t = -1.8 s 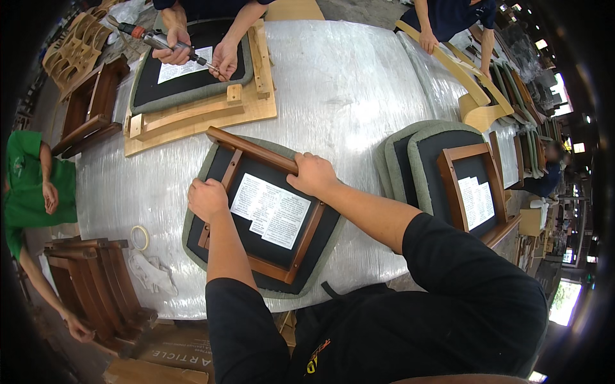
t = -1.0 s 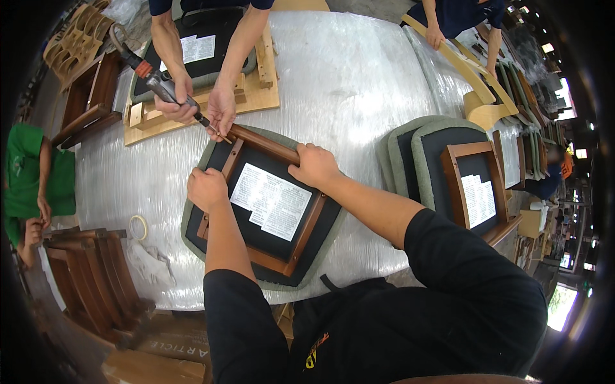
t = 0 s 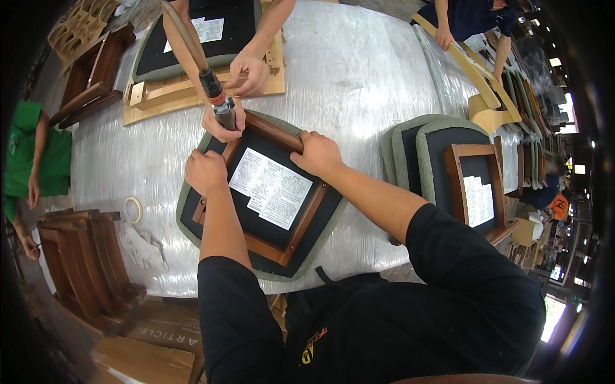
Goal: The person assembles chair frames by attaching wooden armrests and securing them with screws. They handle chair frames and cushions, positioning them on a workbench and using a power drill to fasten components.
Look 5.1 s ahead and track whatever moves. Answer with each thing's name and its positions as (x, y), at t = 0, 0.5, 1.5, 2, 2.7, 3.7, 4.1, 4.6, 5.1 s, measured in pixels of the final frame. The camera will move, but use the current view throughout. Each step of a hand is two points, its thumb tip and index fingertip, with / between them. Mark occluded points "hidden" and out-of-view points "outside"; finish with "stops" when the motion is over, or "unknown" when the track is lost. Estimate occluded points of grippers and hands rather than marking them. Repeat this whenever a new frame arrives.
green seat cushion with wooden frame: (262, 191) (261, 191) (262, 192) (262, 192) (289, 228) (511, 367) (465, 351) (468, 202) (453, 218)
left hand: (205, 155)/(201, 157) (205, 154)/(201, 157) (206, 154)/(201, 157) (206, 154)/(200, 157) (214, 270)/(209, 265) outside/(454, 383) (450, 358)/(456, 342) (443, 198)/(430, 192) (441, 258)/(423, 256)

